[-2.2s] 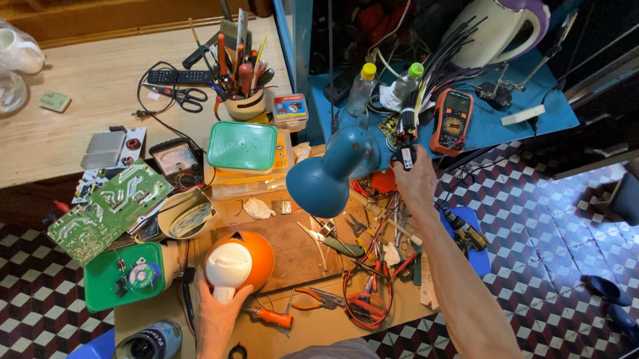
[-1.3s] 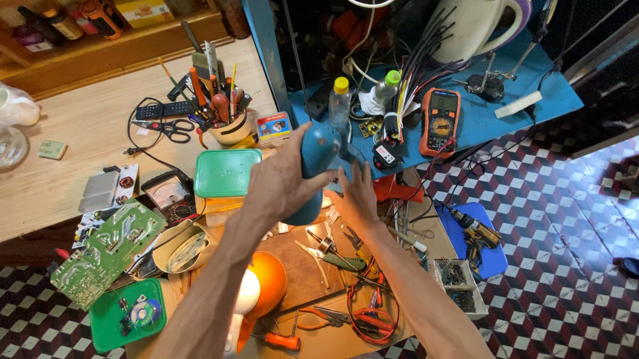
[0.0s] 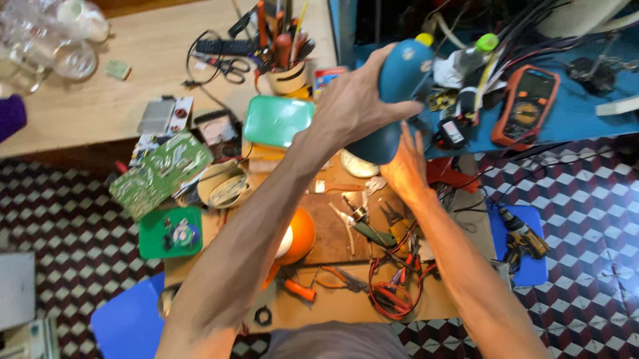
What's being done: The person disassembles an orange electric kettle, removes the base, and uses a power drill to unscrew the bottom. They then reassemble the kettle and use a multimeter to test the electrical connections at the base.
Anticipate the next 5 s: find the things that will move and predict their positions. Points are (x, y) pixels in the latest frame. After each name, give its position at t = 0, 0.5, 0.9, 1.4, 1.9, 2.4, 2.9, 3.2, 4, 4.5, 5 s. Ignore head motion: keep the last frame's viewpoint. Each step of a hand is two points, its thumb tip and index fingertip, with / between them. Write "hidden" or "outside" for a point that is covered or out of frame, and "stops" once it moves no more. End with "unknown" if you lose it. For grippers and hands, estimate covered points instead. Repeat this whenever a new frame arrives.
blue desk lamp: (391, 105) (372, 124) stops
orange electric kettle: (295, 235) (295, 235) (282, 234) (250, 235) (272, 243) (300, 238) (293, 236) (299, 229) (302, 240) stops
orange-handled screwdriver: (298, 289) (298, 289) (298, 289) (295, 287) (371, 276) (403, 242) (393, 234) stops
yellow and black cordless drill: (522, 237) (522, 237) (522, 237) (522, 237) (522, 237) (522, 237) (522, 237) (522, 237) (522, 237) (524, 245) (591, 295)
left hand: (413, 113)/(394, 46) (274, 163)/(261, 135) (263, 288)/(251, 273) (212, 278)/(206, 272) (231, 282)/(238, 272) (262, 266)/(267, 258) (262, 264)/(262, 254) (272, 258)/(271, 248) (306, 303)/(309, 304) (358, 310)/(356, 314) (352, 320)/(345, 316)
right hand: (382, 150)/(384, 126) (341, 238)/(337, 222) (319, 290)/(321, 276) (307, 296)/(303, 287) (375, 292)/(378, 281) (398, 256)/(402, 250) (396, 262)/(408, 239) (394, 303)/(403, 297) (454, 315)/(444, 313) (511, 255)/(522, 262) (558, 296)/(565, 294)

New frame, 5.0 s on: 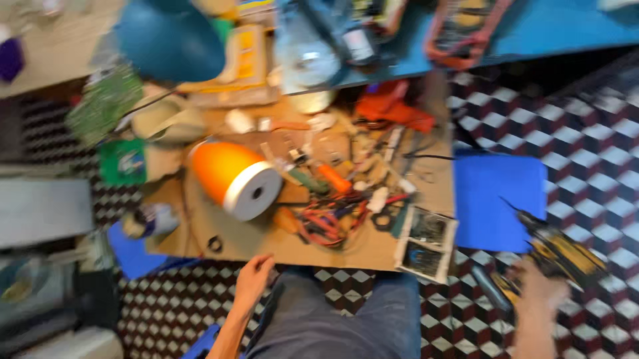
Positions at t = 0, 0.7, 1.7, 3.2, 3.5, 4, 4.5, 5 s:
orange electric kettle: (234, 178) (225, 177) (203, 167) stops
yellow and black cordless drill: (554, 261) (333, 263) (140, 224) (150, 222) (144, 225) (149, 227) (168, 228) (162, 227)
left hand: (270, 261)/(271, 257) (210, 202)/(188, 160) (140, 172)/(142, 142) (151, 176)/(150, 141) (149, 176)/(148, 142) (142, 176)/(147, 141) stops
right hand: (518, 259)/(529, 257) (329, 263)/(347, 242) (145, 231)/(164, 221) (145, 232)/(174, 221) (140, 233)/(168, 222) (151, 240)/(174, 230) (168, 233)/(186, 221) (162, 236)/(184, 221)

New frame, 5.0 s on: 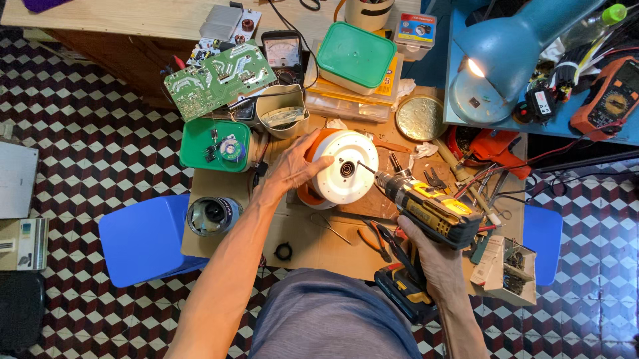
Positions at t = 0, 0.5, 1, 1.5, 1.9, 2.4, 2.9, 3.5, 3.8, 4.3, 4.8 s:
yellow and black cordless drill: (429, 216) (436, 206) (436, 210) (434, 220) (424, 232) (417, 232) (415, 231) (419, 235) (424, 237) (446, 241) (437, 241)
right hand: (404, 225)/(406, 215) (410, 212)/(410, 210) (409, 218)/(411, 215) (409, 227)/(408, 229) (401, 243)/(397, 236) (395, 240)/(395, 241) (389, 239)/(390, 241) (394, 244)/(394, 244) (402, 246)/(400, 240) (436, 237)/(428, 231) (433, 246)/(431, 249)

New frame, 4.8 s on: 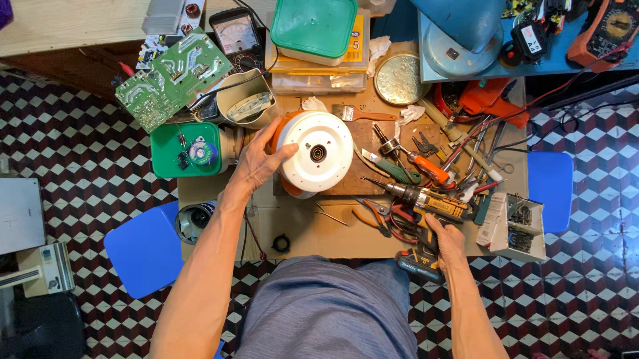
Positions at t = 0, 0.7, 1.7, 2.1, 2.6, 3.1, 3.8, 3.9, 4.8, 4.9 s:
orange electric kettle: (312, 153) (306, 153) (307, 148) (307, 147) (304, 145) (303, 144) (308, 144) (307, 143) (308, 137) (308, 138)
yellow and black cordless drill: (431, 211) (403, 178) stops
round gold tin lid: (401, 80) (401, 80) (401, 80) (401, 80) (401, 80) (401, 80) (401, 80) (401, 80) (401, 80) (393, 90)
left hand: (295, 149)/(277, 117) (290, 150)/(274, 119) (290, 146)/(273, 115) (290, 145)/(273, 115) (283, 142)/(270, 114) (284, 141)/(269, 112) (291, 143)/(273, 113) stops
right hand: (429, 216)/(428, 219) (328, 161)/(333, 145) (369, 185)/(369, 183) (355, 174)/(359, 176) (360, 186)/(371, 173) (350, 181)/(351, 180) (395, 96)/(396, 99) (401, 88)/(403, 89) (401, 94)/(404, 92) (411, 101)/(420, 104)

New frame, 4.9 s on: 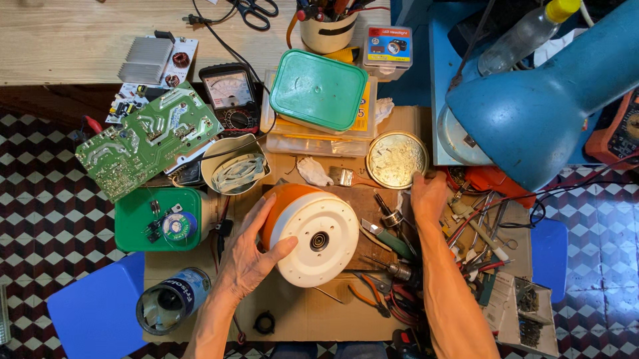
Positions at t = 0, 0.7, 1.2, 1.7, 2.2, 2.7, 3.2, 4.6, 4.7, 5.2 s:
orange electric kettle: (310, 234) (315, 274) (315, 298) (313, 306) (312, 305) (308, 310) (307, 301) (326, 255) (327, 255) (310, 256)
orange-handled screwdriver: (435, 248) (435, 248) (435, 248) (435, 248) (435, 248) (435, 248) (435, 248) (435, 248) (435, 248) (417, 241)
round gold tin lid: (396, 161) (370, 193) (303, 204) (278, 209) stops
left hand: (294, 244)/(269, 195) (302, 309)/(294, 249) outside/(313, 319) outside/(315, 333) (312, 334)/(287, 290) (282, 301)/(266, 281) (270, 285)/(270, 288) (297, 242)/(282, 246) (299, 244)/(284, 247) (282, 242)/(266, 242)
right hand: (416, 174)/(425, 176) (397, 202)/(395, 202) (333, 202)/(331, 203) (363, 178)/(361, 175) (376, 168)/(376, 164) (477, 175)/(470, 171) (318, 326)/(344, 297) (431, 247)/(442, 246) (429, 246)/(444, 245) (416, 243)/(430, 238)

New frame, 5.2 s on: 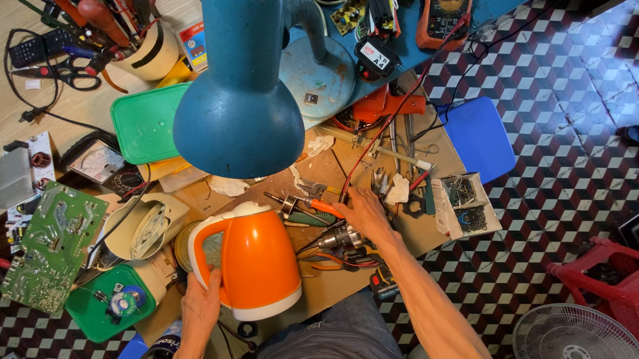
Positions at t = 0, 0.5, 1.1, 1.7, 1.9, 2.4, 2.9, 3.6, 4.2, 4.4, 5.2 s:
orange electric kettle: (257, 262) (262, 257) (258, 251) (244, 255) stops
crumpled white tissue: (398, 188) (398, 188) (398, 188) (398, 188) (398, 188) (398, 188) (389, 189) (384, 203) stops
left hand: (216, 271)/(207, 276) (219, 260)/(214, 263) (206, 254)/(186, 249) (333, 203)/(346, 207) (324, 219)/(336, 220) (341, 204)/(352, 208) (324, 223)/(335, 226) (325, 235)/(334, 237) (323, 237)/(333, 241) (320, 242)/(330, 245) (303, 245)/(316, 248)
right hand: (337, 204)/(351, 190) (367, 171)/(374, 160) (405, 176)/(409, 175) (385, 175)/(388, 168) (383, 168)/(384, 160) (367, 204)/(366, 197) (399, 190)/(404, 187) (395, 216)/(393, 212) (415, 211)/(413, 203) (409, 204)/(419, 198) (359, 139)/(360, 134)

